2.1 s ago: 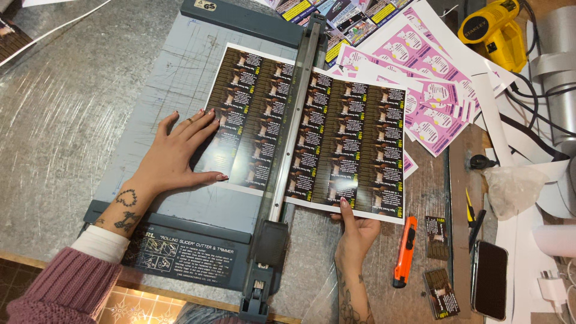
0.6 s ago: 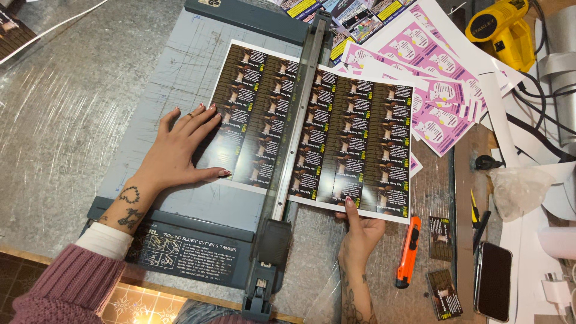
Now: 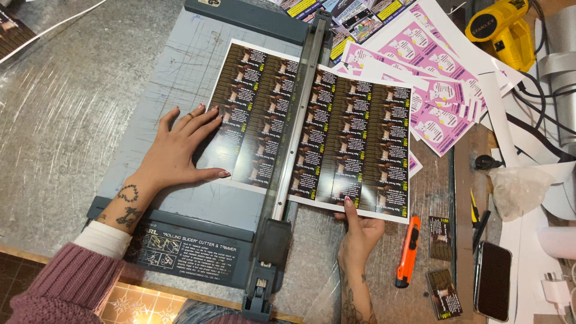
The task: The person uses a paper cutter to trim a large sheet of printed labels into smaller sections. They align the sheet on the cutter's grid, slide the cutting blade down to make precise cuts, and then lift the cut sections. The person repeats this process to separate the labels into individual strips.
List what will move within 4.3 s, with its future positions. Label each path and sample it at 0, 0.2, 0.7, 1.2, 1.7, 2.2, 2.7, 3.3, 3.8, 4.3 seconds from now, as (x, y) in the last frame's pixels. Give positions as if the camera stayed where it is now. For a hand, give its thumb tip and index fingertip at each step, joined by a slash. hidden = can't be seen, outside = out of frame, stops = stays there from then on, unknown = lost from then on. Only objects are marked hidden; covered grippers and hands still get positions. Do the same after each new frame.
dark printed label sheet: (311, 131) (309, 131) (310, 131) (310, 131) (309, 130) (305, 129) (305, 130) (297, 134) stops
paper cutter's black sliding blade carriage: (275, 241) (275, 241) (275, 241) (275, 241) (275, 241) (275, 241) (288, 178) (301, 117) (316, 37) (316, 37)
left hand: (226, 179)/(223, 120) (227, 180)/(224, 120) (227, 180)/(225, 121) (227, 180)/(225, 120) (227, 180)/(225, 122) (228, 178)/(225, 123) (228, 179)/(223, 125) (246, 273)/(243, 229) (247, 261)/(245, 220) (292, 279)/(280, 289)
right hand: (348, 204)/(370, 195) (347, 204)/(371, 194) (347, 204)/(371, 194) (347, 204)/(369, 195) (347, 204)/(367, 195) (255, 304)/(275, 282) (232, 243)/(236, 201) (284, 142)/(307, 77) (317, 56)/(336, 42) (334, 241)/(323, 228)

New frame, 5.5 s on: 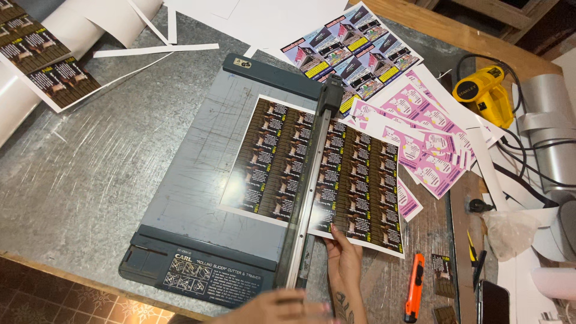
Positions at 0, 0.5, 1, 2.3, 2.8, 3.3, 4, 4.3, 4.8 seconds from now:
dark printed label sheet: (318, 174) (350, 187) (357, 191) (351, 185) stops
left hand: outside (276, 208)/(278, 169) (278, 215)/(286, 170) (282, 211)/(284, 164) (282, 208)/(285, 163) (283, 214)/(284, 163) (281, 220)/(284, 164) (280, 222)/(283, 164) (277, 226)/(283, 164)
right hand: (333, 233)/(338, 233) (357, 246)/(376, 233) (369, 254)/(384, 244) (361, 246)/(368, 245) (362, 246)/(369, 242) (362, 247)/(371, 240) (364, 245)/(381, 234) stops

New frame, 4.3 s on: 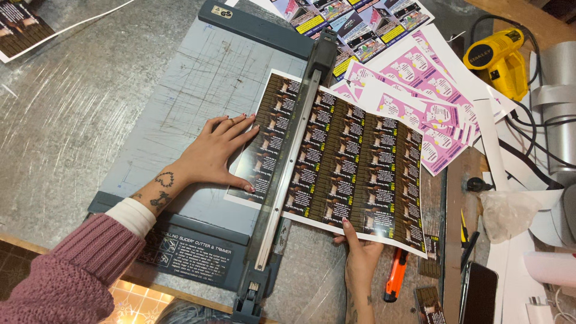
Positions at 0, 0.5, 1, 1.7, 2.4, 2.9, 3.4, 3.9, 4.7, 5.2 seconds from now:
paper cutter's black sliding blade carriage: (324, 53) (324, 53) (324, 53) (324, 53) (324, 53) (324, 53) (324, 53) (324, 53) (285, 146) (267, 245)
left hand: (253, 197)/(259, 133) (250, 202)/(259, 133) (250, 202)/(261, 130) (250, 202)/(261, 131) (250, 201)/(261, 133) (248, 203)/(259, 135) (251, 203)/(258, 134) (244, 203)/(246, 140) (233, 258)/(233, 228) (228, 294)/(228, 227)
right hand: (345, 226)/(362, 215) (345, 226)/(361, 215) (345, 226)/(369, 214) (345, 226)/(366, 215) (345, 226)/(361, 217) (349, 244)/(355, 248) (191, 291)/(209, 245) (248, 164)/(263, 130) (269, 146)/(282, 134) (242, 291)/(236, 289)

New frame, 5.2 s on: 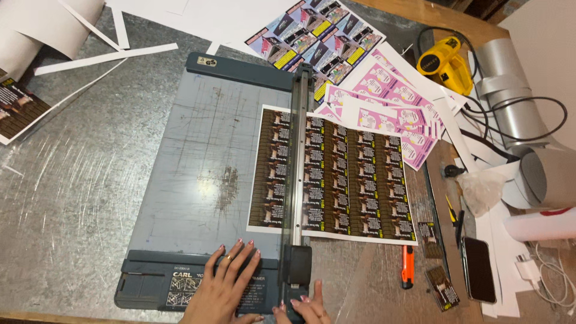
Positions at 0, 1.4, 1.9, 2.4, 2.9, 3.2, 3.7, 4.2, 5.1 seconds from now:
dark printed label sheet: (331, 174) (357, 175) (365, 174) (372, 174) stops
left hand: (270, 319)/(261, 257) (282, 203)/(287, 152) (284, 198)/(283, 150) (294, 323)/(286, 248) outside/(283, 263) outside/(285, 265) outside/(285, 266) stops
right hand: (279, 313)/(274, 313) (367, 221)/(375, 211) (340, 224)/(342, 225) (345, 224)/(348, 224) (344, 222)/(355, 213) (345, 224)/(352, 218) (344, 223)/(351, 215) (342, 222)/(349, 220) (342, 222)/(348, 221)

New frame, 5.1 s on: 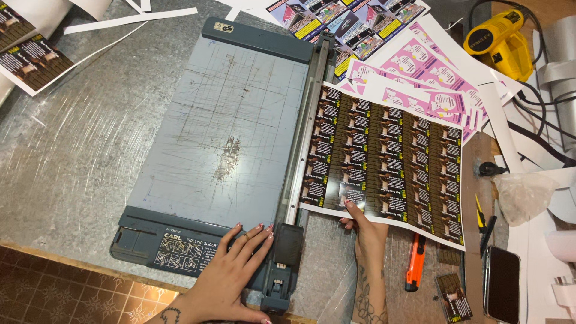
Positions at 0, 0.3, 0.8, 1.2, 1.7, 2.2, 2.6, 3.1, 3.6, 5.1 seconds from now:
left hand: outside/(275, 242) outside/(275, 242) outside/(275, 242) outside/(275, 242) (267, 278)/(276, 228) (276, 227)/(287, 202) (277, 220)/(289, 200) (275, 226)/(288, 200) (272, 229)/(289, 199) (266, 323)/(267, 237)

